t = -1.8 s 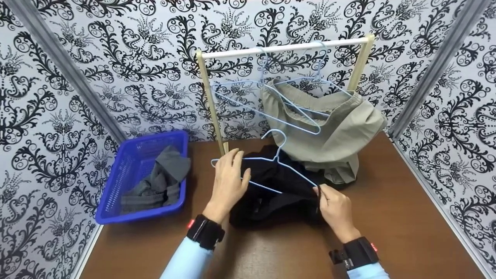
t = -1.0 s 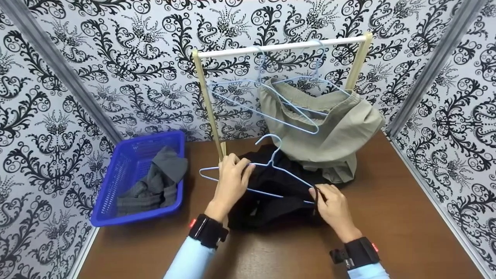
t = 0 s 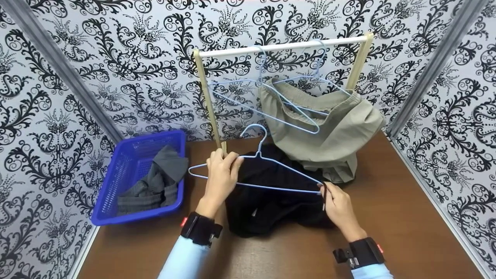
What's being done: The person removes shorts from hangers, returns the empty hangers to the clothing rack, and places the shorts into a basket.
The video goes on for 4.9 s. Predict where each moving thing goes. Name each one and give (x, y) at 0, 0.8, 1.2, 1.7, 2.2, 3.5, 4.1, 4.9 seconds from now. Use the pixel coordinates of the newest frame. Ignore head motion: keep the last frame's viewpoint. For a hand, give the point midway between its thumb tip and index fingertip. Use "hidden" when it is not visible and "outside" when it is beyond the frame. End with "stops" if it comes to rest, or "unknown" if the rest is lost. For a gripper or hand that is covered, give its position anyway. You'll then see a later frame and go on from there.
light blue wire hanger: (257, 169) (250, 164) (250, 165) (254, 168) (261, 171) (275, 158) (280, 145) (282, 130)
right hand: (323, 189) (323, 192) (322, 195) (322, 194) (319, 193) (331, 184) (333, 175) (334, 163)

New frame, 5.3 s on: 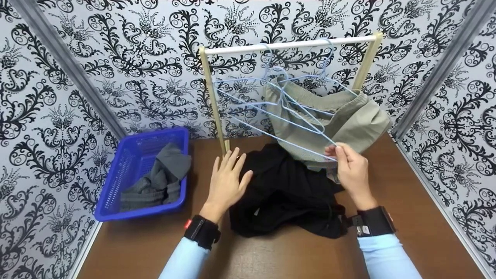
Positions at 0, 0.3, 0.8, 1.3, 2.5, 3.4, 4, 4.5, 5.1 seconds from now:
light blue wire hanger: (281, 117) (275, 105) (270, 93) (267, 89) (264, 95) stops
left hand: (249, 165) (248, 165) (247, 165) (247, 166) (250, 170) (261, 175) (268, 176) (274, 181) (282, 188)
right hand: (335, 149) (332, 139) (326, 126) (319, 120) (312, 126) (329, 147) (329, 171) (325, 181) (322, 186)

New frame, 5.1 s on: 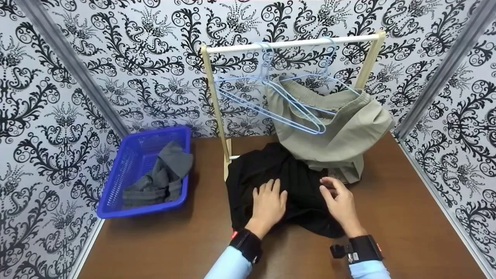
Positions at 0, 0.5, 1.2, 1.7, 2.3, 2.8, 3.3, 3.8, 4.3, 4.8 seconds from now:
black shorts: (282, 191) (282, 191) (282, 191) (282, 191) (277, 189) (275, 185) (269, 182) (268, 182) (266, 182) (257, 183)
left hand: (283, 187) (283, 190) (285, 201) (287, 203) (281, 205) (268, 200) (256, 199) (252, 192) (251, 193) (242, 183)
right hand: (324, 185) (322, 185) (322, 186) (317, 189) (315, 191) (315, 191) (315, 192) (315, 192) (315, 192) (311, 193)

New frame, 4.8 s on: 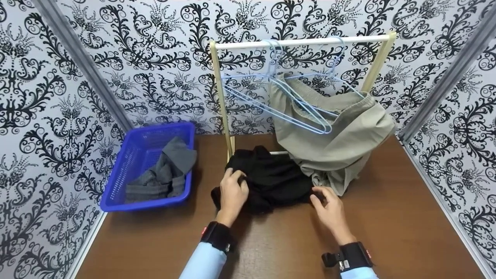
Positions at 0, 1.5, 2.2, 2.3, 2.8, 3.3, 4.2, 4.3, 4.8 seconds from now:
black shorts: (262, 181) (241, 164) (218, 154) (212, 153) (183, 146) (157, 144) (152, 161) (154, 162) (161, 162)
left hand: (246, 181) (219, 157) (193, 144) (189, 143) (157, 133) (120, 133) (143, 154) (151, 156) (179, 164)
right hand: (315, 193) (304, 191) (302, 187) (302, 187) (302, 187) (303, 189) (305, 192) stops

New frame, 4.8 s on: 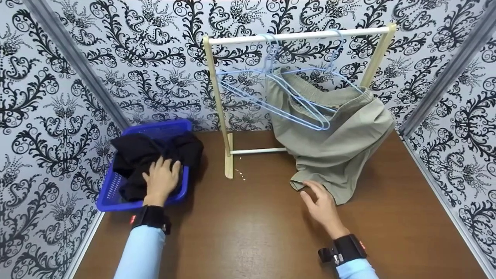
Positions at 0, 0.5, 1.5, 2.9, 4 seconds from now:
left hand: (176, 163) (184, 170) (206, 170) (242, 174) (256, 168)
right hand: (305, 189) (306, 189) (311, 184) (323, 168) (347, 132)

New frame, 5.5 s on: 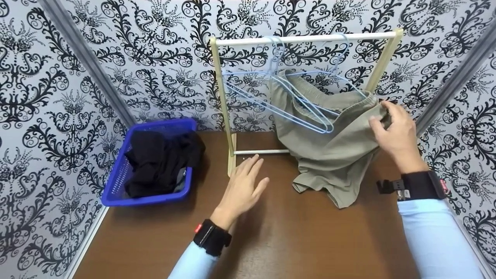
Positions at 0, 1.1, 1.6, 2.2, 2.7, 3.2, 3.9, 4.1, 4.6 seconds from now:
khaki shorts: (332, 142) (331, 142) (334, 143) (341, 141) (350, 144) (346, 163) (333, 174) (330, 178) (324, 182)
light blue wire hanger: (329, 87) (327, 89) (329, 89) (341, 82) (357, 86) (346, 113) (334, 136) (327, 143) (319, 154)
left hand: (266, 170) (262, 176) (266, 176) (265, 176) (266, 177) (265, 178) (263, 181) (262, 182) unknown
right hand: (379, 110) (378, 123) (383, 123) (396, 118) (410, 127) (399, 151) (379, 173) (372, 178) (361, 188)

